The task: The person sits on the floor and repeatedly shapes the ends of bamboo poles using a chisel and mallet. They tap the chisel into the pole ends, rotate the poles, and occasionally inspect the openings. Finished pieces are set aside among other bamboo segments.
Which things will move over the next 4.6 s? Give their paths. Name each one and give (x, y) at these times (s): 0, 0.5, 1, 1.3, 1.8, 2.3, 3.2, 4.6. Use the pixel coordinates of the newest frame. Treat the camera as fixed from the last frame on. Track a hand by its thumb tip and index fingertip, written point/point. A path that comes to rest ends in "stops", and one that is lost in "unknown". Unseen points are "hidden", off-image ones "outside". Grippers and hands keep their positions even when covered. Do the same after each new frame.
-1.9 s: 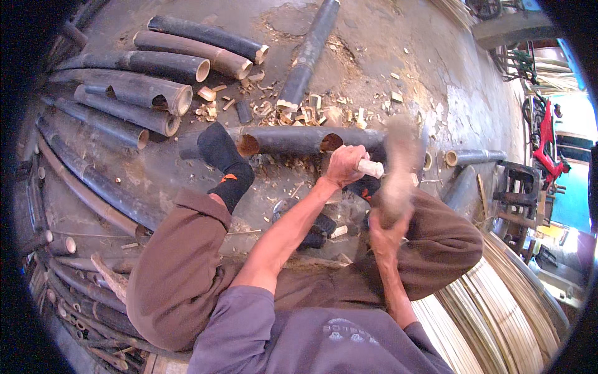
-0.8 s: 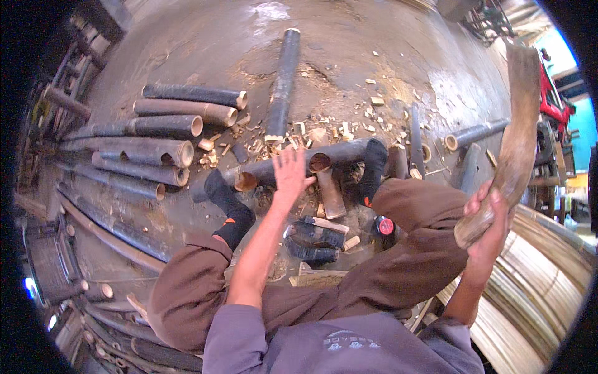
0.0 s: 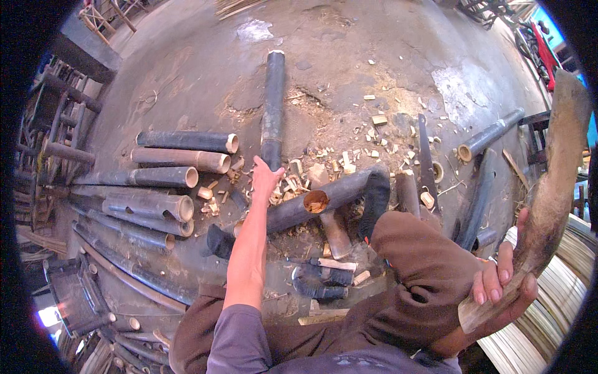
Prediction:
wooden club mallet: (547, 206) (542, 214) (537, 226) (531, 240) (510, 235) hidden hidden (451, 61)
dark bamboo pole with scalloped end: (273, 110) (241, 96) (220, 143) (244, 136) (276, 129) (289, 119) (301, 114) (305, 123)
left hand: (283, 168)/(259, 160) (280, 152)/(266, 140) (264, 157)/(227, 146) (296, 161)/(254, 147) (323, 164)/(274, 144) (320, 126)/(272, 102) (330, 128)/(283, 103) (329, 136)/(286, 115)
right hand: (533, 276)/(521, 216) (533, 260)/(521, 211) (530, 264)/(516, 214) (526, 265)/(505, 259) (497, 267)/(492, 215) unknown

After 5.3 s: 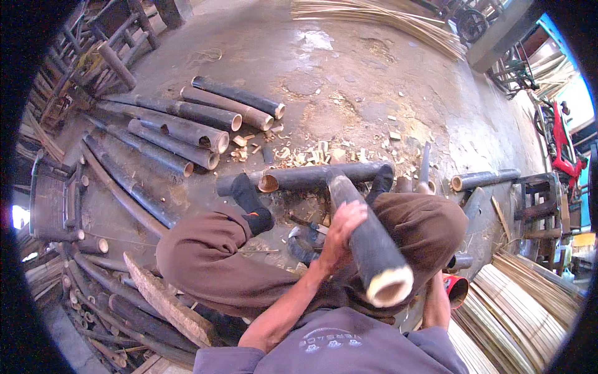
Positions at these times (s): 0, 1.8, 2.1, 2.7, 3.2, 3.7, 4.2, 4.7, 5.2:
dark bamboo pole with scalloped end: (364, 229) (359, 100) (359, 100) (359, 100) (359, 100) (368, 243) (367, 245) (366, 249) (373, 245)
curved knife with black handle: (301, 251) (313, 217) (316, 185) (295, 252) (306, 239) stops
left hand: (366, 238)/(367, 216) (281, 159)/(289, 167) (310, 172)/(319, 178) (264, 145)/(266, 151) (331, 171)/(341, 179) (347, 175)/(353, 184) (344, 177)/(352, 184) stops
right hand: (428, 242)/(435, 236) (314, 235)/(329, 225) (306, 193)/(316, 192) (301, 259)/(309, 249) (405, 71)/(389, 65) (383, 270)/(376, 277) (385, 273)/(382, 268) (387, 273)/(384, 265) (394, 284)/(396, 270)

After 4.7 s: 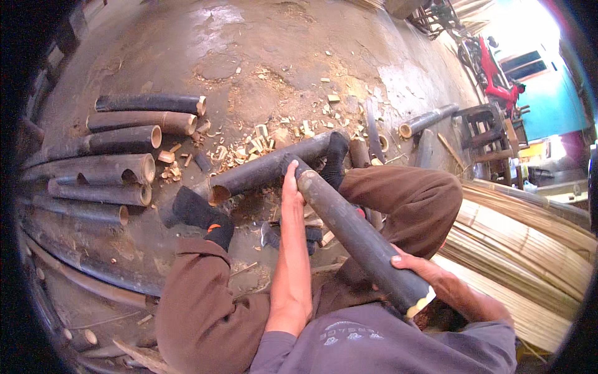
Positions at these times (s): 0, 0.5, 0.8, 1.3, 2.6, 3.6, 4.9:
dark bamboo pole with scalloped end: (353, 234) (359, 227) (370, 221) (473, 150) (400, 161) stops
curved knife with black handle: (273, 237) (273, 237) (273, 237) (273, 237) (277, 249) (286, 198) (299, 186)
left hand: (295, 162)/(304, 165) (299, 164)/(308, 168) (308, 168)/(318, 172) (253, 110)/(257, 110) (265, 186)/(261, 157) (277, 171)/(260, 159) (297, 160)/(266, 154)
right hand: (400, 259)/(382, 246) (409, 266)/(394, 246) (434, 258)/(414, 244) (476, 214)/(486, 188) (291, 254)/(279, 239) (287, 183)/(284, 185) (299, 172)/(293, 191)

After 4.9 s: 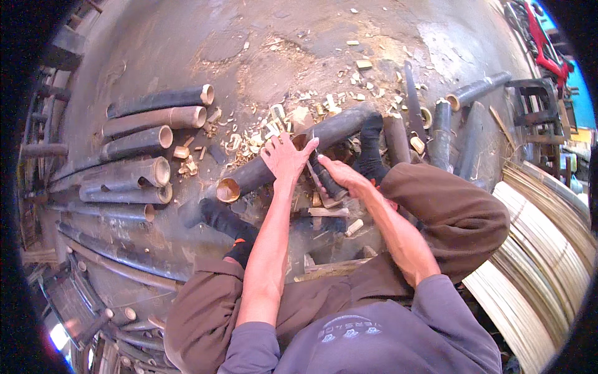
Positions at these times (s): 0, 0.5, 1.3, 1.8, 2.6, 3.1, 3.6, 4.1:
curved knife with black handle: (322, 171) (324, 162) (310, 182) (294, 192) (341, 138) (328, 142) (325, 142) (305, 179)
left hand: (318, 143)/(284, 136) (307, 144)/(285, 137) (289, 172)/(271, 147) (299, 170)/(269, 144) (289, 172)/(275, 144) (289, 174)/(275, 145) (285, 174)/(272, 145) (289, 173)/(278, 141)
right hand: (321, 157)/(316, 177) (317, 151)/(323, 169) (309, 170)/(307, 174) (296, 183)/(294, 189) (343, 151)/(348, 134) (333, 149)/(334, 132) (326, 151)/(331, 139) (309, 172)/(302, 180)

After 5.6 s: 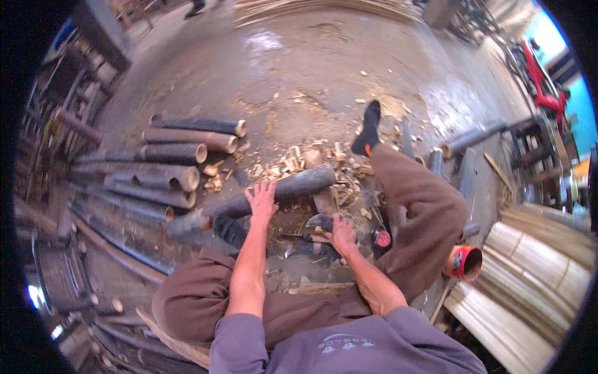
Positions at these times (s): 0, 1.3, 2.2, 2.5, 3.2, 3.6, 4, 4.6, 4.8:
dark bamboo pole with two side holes: (262, 196) (280, 190) (281, 194) stops
curved knife with black handle: (324, 223) (334, 183) (341, 180) (333, 185) (335, 183) (336, 181) (342, 181) (341, 175) (343, 174)
left hand: (277, 208)/(274, 180) (329, 187)/(313, 165) (322, 194)/(316, 166) (330, 185)/(316, 167) (328, 190)/(317, 167) (333, 180)/(316, 169) (323, 193)/(316, 167) (328, 183)/(316, 169) (322, 194)/(316, 169)
right hand: (324, 234)/(336, 219) (339, 190)/(340, 180) (344, 183)/(343, 176) (339, 189)/(337, 184) (342, 188)/(341, 181) (341, 182)/(340, 180) (345, 184)/(344, 179) (343, 174)/(343, 177) (347, 179)/(347, 174)

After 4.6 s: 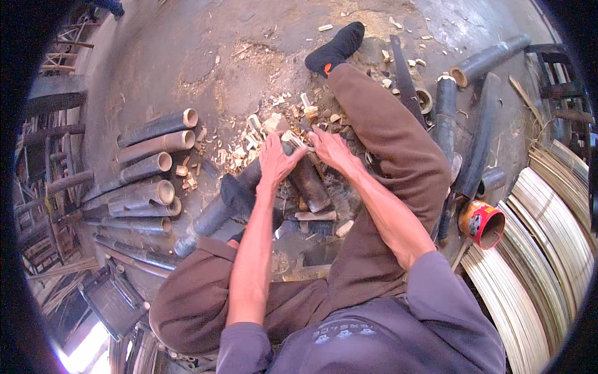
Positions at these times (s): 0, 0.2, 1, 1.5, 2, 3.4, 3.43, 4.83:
curved knife with black handle: (311, 134) (312, 134) (315, 136) (304, 148) (317, 137) (305, 147) (304, 149) (310, 132)
left hand: (299, 147)/(281, 134) (297, 159)/(280, 134) (303, 146)/(280, 129) (301, 149)/(279, 129) (300, 133)/(279, 126) (302, 155)/(280, 131) stops
right hand: (313, 134)/(316, 133) (318, 141)/(319, 131) (317, 134)/(318, 128) (312, 154)/(310, 144) (318, 132)/(321, 126) (314, 152)/(314, 142) (314, 153)/(312, 143) (319, 136)/(320, 130)

